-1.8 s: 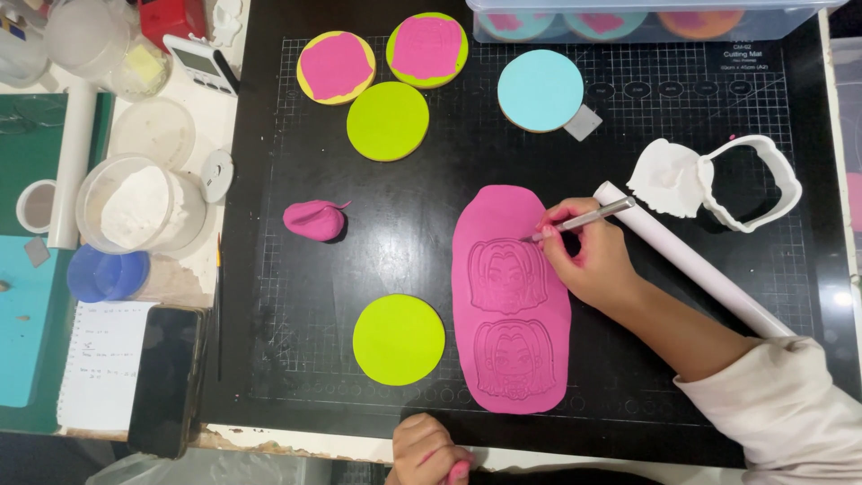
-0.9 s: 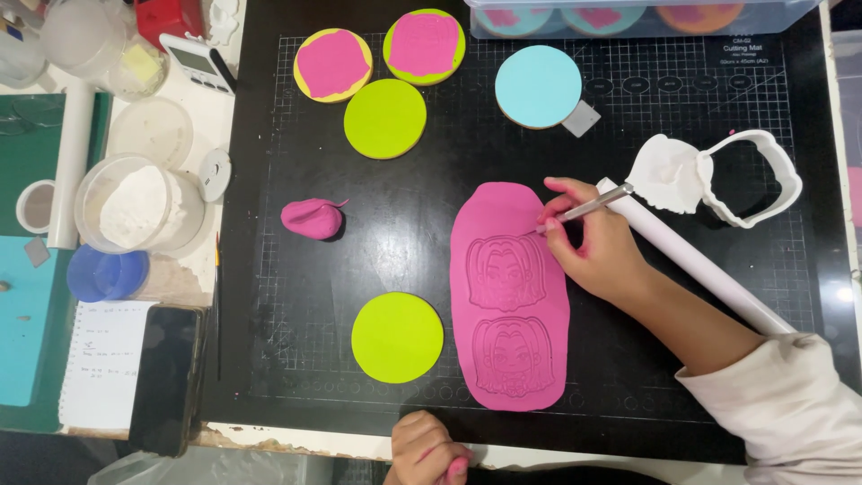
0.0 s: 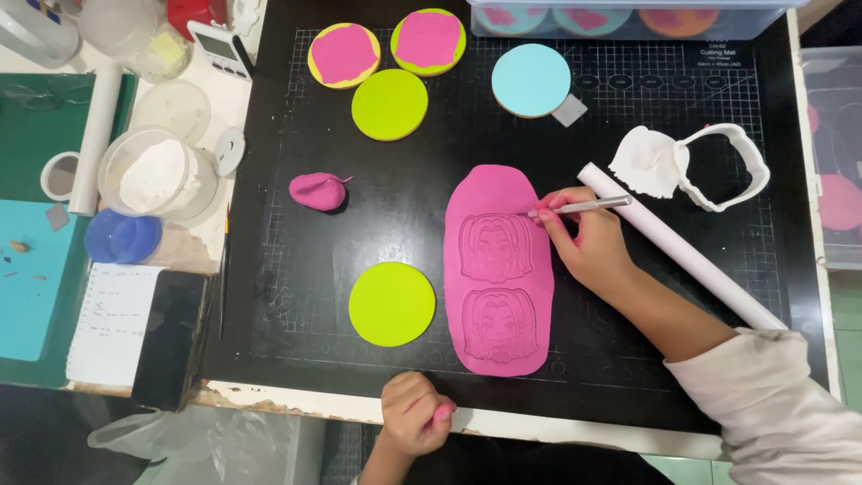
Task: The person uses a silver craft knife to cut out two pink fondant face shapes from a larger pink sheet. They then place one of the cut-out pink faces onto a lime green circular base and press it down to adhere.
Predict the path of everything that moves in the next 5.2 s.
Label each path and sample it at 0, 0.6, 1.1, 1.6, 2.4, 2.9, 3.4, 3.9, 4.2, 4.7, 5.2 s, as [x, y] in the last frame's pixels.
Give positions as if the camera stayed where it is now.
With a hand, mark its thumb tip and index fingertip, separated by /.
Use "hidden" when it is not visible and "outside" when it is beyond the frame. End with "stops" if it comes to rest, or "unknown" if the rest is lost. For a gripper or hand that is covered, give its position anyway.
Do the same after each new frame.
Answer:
silver craft knife: [575, 207] [576, 210] [577, 217] [577, 220] [575, 229] [575, 235] stops
right hand: [545, 214]/[553, 205] [546, 217]/[555, 208] [546, 221]/[556, 212] [547, 222]/[554, 215] [545, 229]/[548, 229] [544, 237]/[546, 232] [543, 245]/[542, 241] [544, 242]/[548, 233] stops

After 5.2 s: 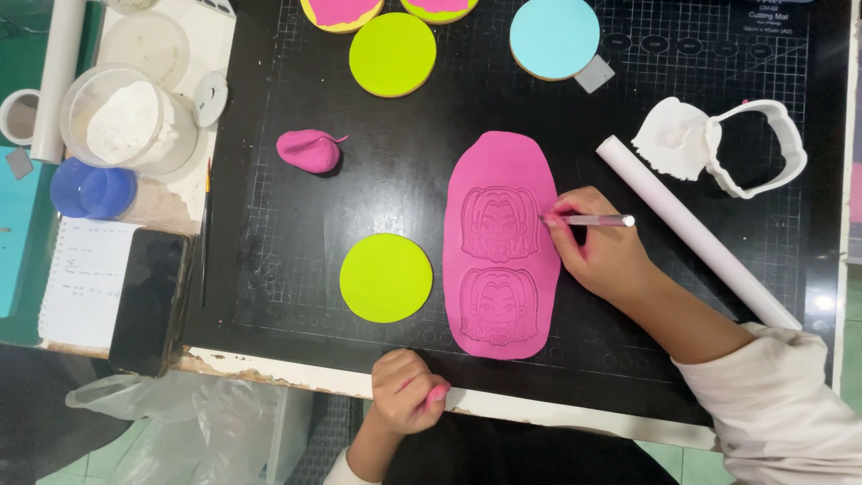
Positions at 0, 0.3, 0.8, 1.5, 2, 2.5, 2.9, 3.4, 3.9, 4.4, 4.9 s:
silver craft knife: [589, 220] [586, 223] [587, 225] [595, 222] [593, 227] [591, 233] [590, 238] stops
right hand: [550, 219]/[553, 211] [549, 223]/[550, 216] [550, 225]/[559, 224] [557, 225]/[567, 216] [554, 225]/[561, 226] [551, 231]/[560, 233] [551, 237]/[558, 238] [552, 242]/[558, 241] [561, 245]/[559, 242] [555, 249]/[560, 239] [561, 249]/[562, 221]

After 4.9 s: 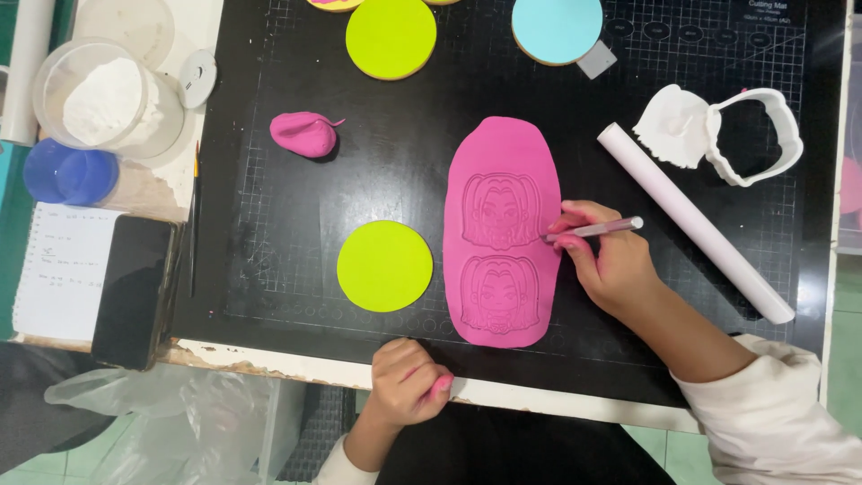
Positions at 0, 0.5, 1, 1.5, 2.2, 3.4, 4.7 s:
silver craft knife: [593, 230] [593, 234] [593, 242] [590, 251] [594, 250] [619, 181] [546, 135]
right hand: [564, 236]/[565, 208] [563, 236]/[565, 227] [556, 242]/[555, 251] [552, 247]/[566, 252] [553, 247]/[553, 257] [601, 182]/[594, 184] [515, 147]/[526, 127]

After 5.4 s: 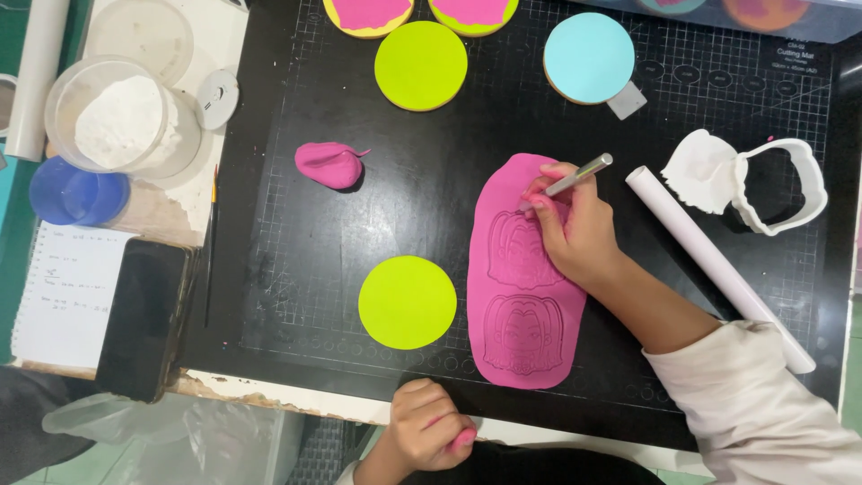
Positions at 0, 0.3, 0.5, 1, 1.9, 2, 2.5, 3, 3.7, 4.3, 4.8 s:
silver craft knife: [566, 183] [560, 188] [557, 190] [547, 176] [540, 173] [538, 173] [526, 183] [525, 185] [522, 187] [517, 197] [513, 205]
right hand: [536, 196]/[545, 172] [531, 198]/[538, 181] [526, 197]/[528, 189] [522, 192]/[524, 163] [513, 194]/[525, 157] [513, 195]/[523, 155] [505, 205]/[516, 154] [510, 205]/[508, 175] [509, 205]/[504, 177] [503, 214]/[498, 185] [501, 222]/[494, 192]

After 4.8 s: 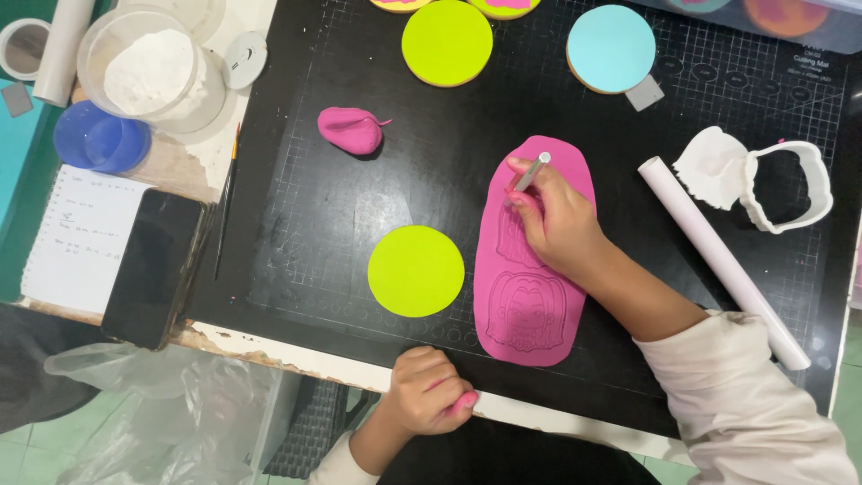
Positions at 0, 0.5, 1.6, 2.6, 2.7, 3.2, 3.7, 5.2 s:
silver craft knife: [527, 179] [522, 190] [517, 212] [514, 228] [514, 228] [512, 234] [511, 284] [540, 320]
right hand: [514, 196]/[509, 166] [510, 207]/[505, 177] [505, 226]/[498, 201] [504, 242]/[494, 222] [504, 244]/[496, 224] [501, 249]/[496, 231] [509, 293]/[494, 272] [540, 321]/[522, 307]

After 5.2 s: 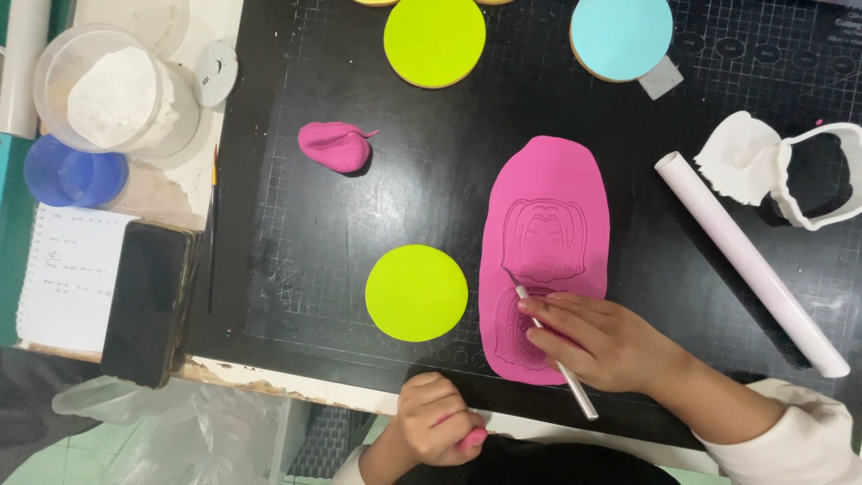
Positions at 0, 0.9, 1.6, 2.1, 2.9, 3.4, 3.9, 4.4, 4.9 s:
silver craft knife: [548, 342] [551, 347] [559, 349] [565, 348] [581, 338] [585, 340] [589, 340] [593, 340] [588, 346]
right hand: [549, 342]/[529, 329] [552, 338]/[533, 336] [546, 358]/[538, 334] [550, 350]/[545, 333] [567, 344]/[559, 331] [570, 347]/[563, 333] [574, 345]/[566, 333] [579, 343]/[569, 331] [572, 348]/[570, 334]

